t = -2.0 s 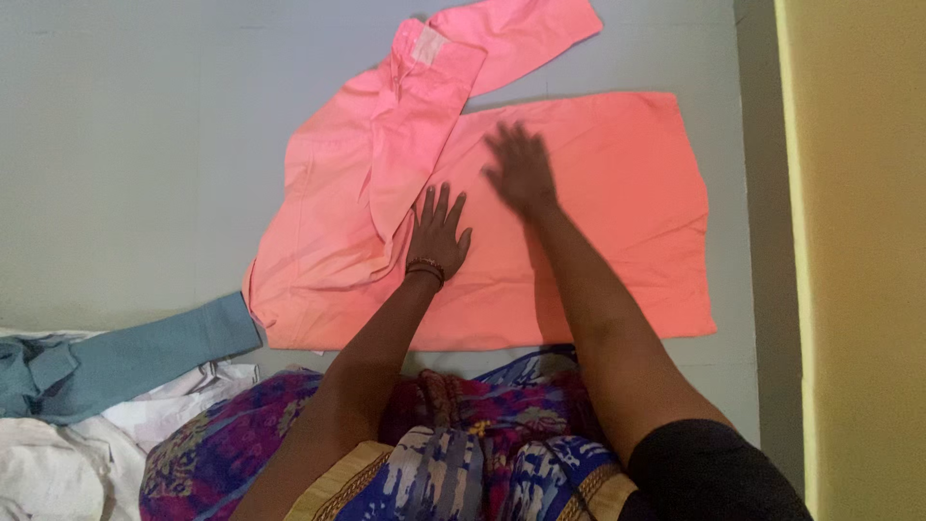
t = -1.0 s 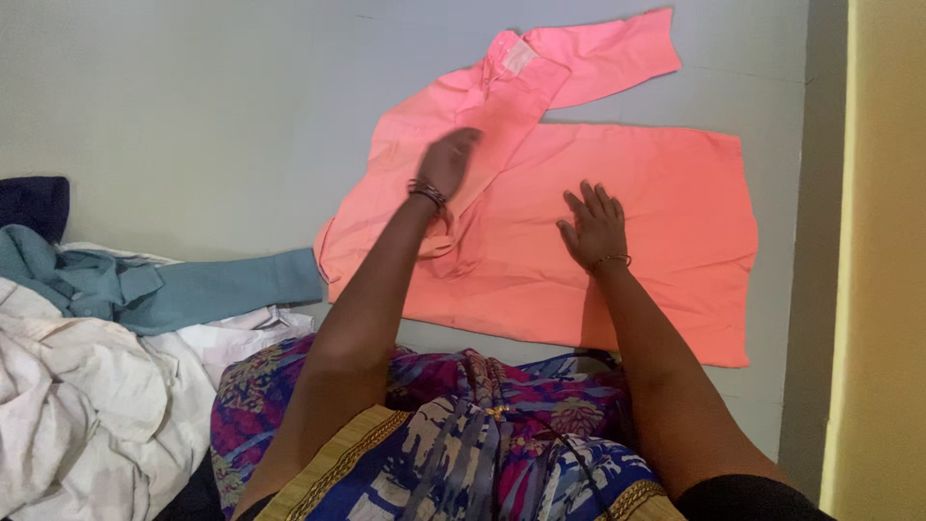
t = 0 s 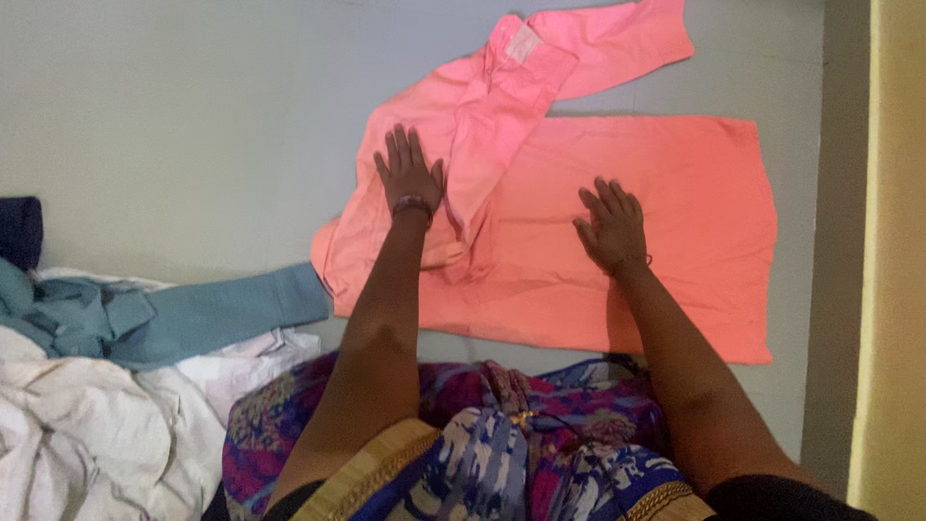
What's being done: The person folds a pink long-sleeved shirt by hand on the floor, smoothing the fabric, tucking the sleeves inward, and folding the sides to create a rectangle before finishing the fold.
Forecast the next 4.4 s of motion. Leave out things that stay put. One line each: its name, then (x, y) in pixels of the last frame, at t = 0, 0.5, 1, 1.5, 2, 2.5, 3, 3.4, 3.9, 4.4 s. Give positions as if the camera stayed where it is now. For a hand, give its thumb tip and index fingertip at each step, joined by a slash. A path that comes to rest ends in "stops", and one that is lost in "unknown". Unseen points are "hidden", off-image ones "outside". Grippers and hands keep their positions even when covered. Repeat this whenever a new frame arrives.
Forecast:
left hand: (440, 163)/(409, 129) (441, 159)/(411, 127) (443, 159)/(414, 128) (440, 157)/(411, 126) (441, 158)/(412, 128) (441, 157)/(413, 127) (443, 156)/(415, 125) (565, 288)/(578, 254) (557, 285)/(570, 251) (557, 287)/(569, 254)
right hand: (576, 221)/(581, 191) (496, 197)/(500, 159) (677, 163)/(703, 138) (545, 199)/(556, 160) (668, 186)/(696, 163) (670, 147)/(700, 121) (613, 247)/(622, 213) (605, 241)/(615, 208) (696, 217)/(718, 196) (709, 267)/(733, 243)

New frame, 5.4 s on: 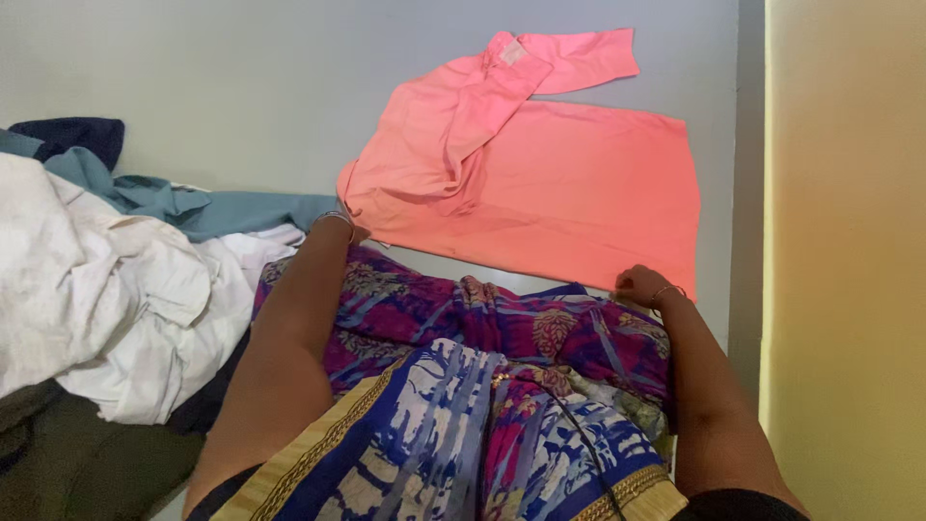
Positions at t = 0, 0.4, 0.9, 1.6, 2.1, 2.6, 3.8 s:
left hand: (377, 236)/(367, 219) (455, 245)/(462, 216) (462, 234)/(463, 211) (448, 235)/(440, 201) (447, 230)/(429, 219) (422, 213)/(418, 197) (381, 226)/(390, 219)
right hand: (611, 289)/(620, 291) (611, 274)/(616, 269) (563, 178)/(566, 173) (561, 49)/(582, 28) (621, 273)/(633, 255) (648, 256)/(655, 251) (648, 271)/(672, 250)

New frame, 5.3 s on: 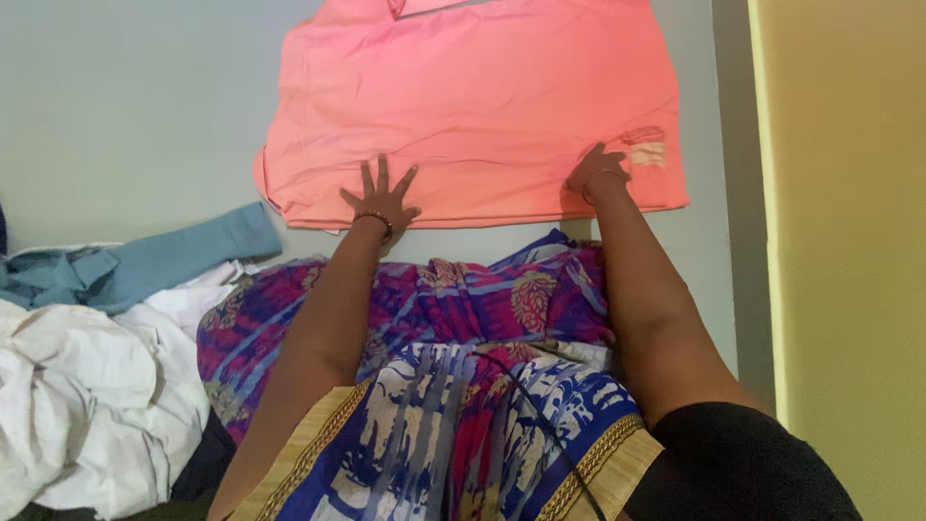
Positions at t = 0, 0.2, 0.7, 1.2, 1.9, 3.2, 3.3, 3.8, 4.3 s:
pink long-sleeved shirt: (475, 114) (475, 108) (473, 99) (467, 92) (472, 87) (470, 82) (472, 82) (477, 79) (467, 80)
left hand: (420, 213)/(414, 168) (421, 203)/(413, 158) (406, 187)/(392, 189) (303, 170)/(302, 184) (442, 182)/(441, 147) (463, 163)/(459, 122) (446, 163)/(440, 123) (325, 144)/(301, 124) (441, 143)/(431, 108)
right hand: (564, 184)/(606, 142) (568, 175)/(602, 139) (516, 177)/(516, 184) (625, 161)/(631, 171) (634, 117)/(644, 92) (638, 126)/(647, 131) (641, 123)/(648, 133) (639, 127)/(640, 131) (563, 100)/(572, 86)

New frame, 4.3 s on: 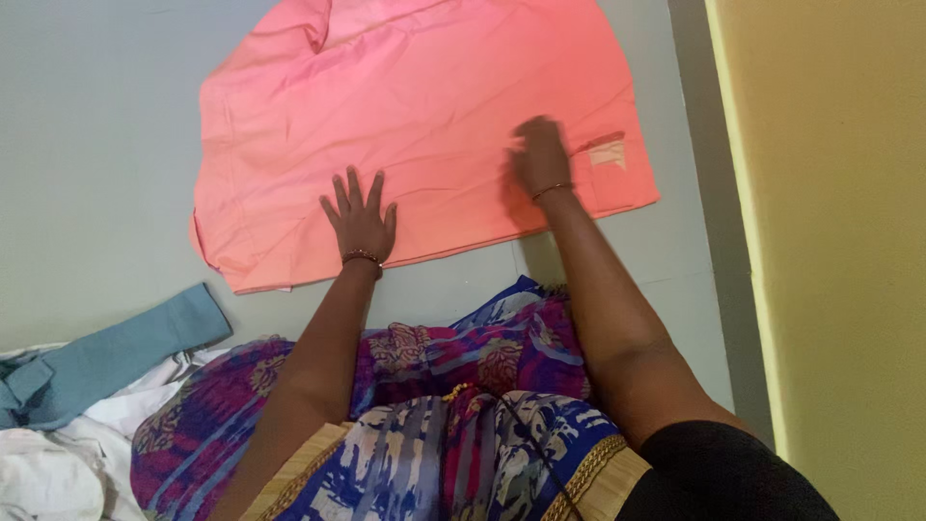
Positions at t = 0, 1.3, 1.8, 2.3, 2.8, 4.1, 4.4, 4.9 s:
pink long-sleeved shirt: (420, 135) (420, 135) (420, 135) (414, 147) (416, 169) (402, 165) stops
left hand: (393, 204)/(378, 171) (390, 202)/(376, 169) (340, 221)/(323, 189) (328, 235)/(313, 212) (330, 262)/(316, 235) (371, 213)/(347, 187) (340, 214)/(313, 176) (339, 215)/(311, 178)
right hand: (513, 145)/(519, 130) (536, 146)/(583, 124) (533, 150)/(578, 124) (501, 181)/(503, 172) (507, 207)/(526, 211) (427, 143)/(433, 104) (340, 177)/(329, 139) (498, 79)/(513, 40)

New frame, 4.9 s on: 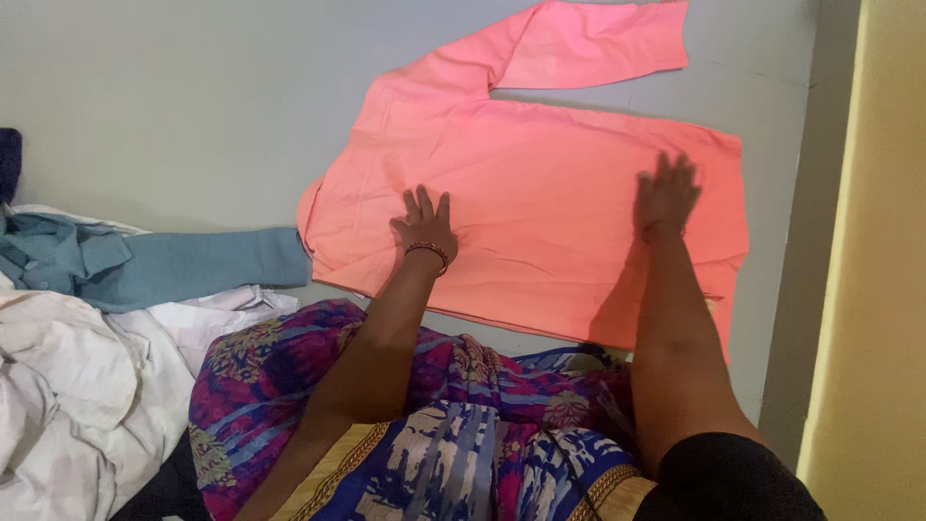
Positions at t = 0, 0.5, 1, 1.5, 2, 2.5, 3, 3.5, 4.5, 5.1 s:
pink long-sleeved shirt: (525, 211) (525, 211) (521, 215) (516, 223) (519, 227) (523, 211) (520, 220) (518, 251) (529, 254) (539, 241)
left hand: (452, 233)/(442, 192) (448, 232)/(439, 192) (453, 238)/(439, 196) (449, 230)/(438, 189) (453, 151)/(433, 154) (386, 151)/(400, 143) (369, 150)/(383, 132) (340, 190)/(354, 193) (404, 191)/(362, 174) (364, 162)/(355, 172)
right hand: (633, 175)/(658, 150) (599, 122)/(606, 114) (472, 67)/(489, 36) (514, 171)/(516, 157) (461, 190)/(454, 181) (632, 121)/(654, 116) (647, 120)/(637, 141) (635, 248)/(628, 240) (682, 253)/(721, 248) (742, 222)/(749, 239)

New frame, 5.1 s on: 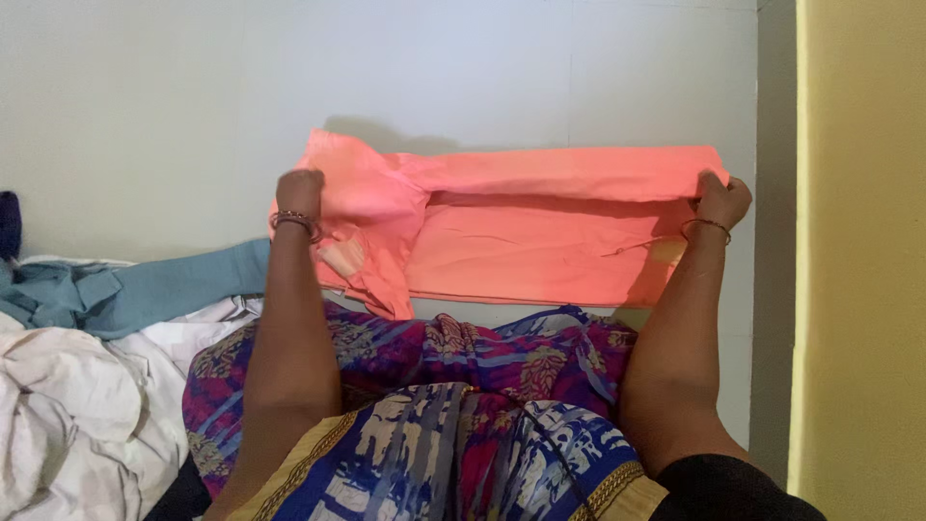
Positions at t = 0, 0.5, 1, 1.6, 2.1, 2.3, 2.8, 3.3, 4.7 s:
pink long-sleeved shirt: (502, 226) (490, 225) (491, 229) (492, 213) (493, 217) (491, 222) (488, 219) (483, 218) (485, 208)
left hand: (318, 174)/(312, 185) (328, 163)/(295, 136) (296, 152)/(296, 137) (317, 152)/(300, 122) (311, 175)/(265, 134) (363, 172)/(350, 161) (368, 192)/(374, 186) (380, 188)/(377, 184) (347, 114)/(349, 92)
right hand: (706, 175)/(715, 190) (665, 178)/(707, 156) (683, 166)/(700, 152) (667, 193)/(682, 162) (674, 179)/(671, 157) (665, 200)/(664, 176) (678, 195)/(674, 181) (669, 217)/(669, 211) (647, 166)/(678, 141)

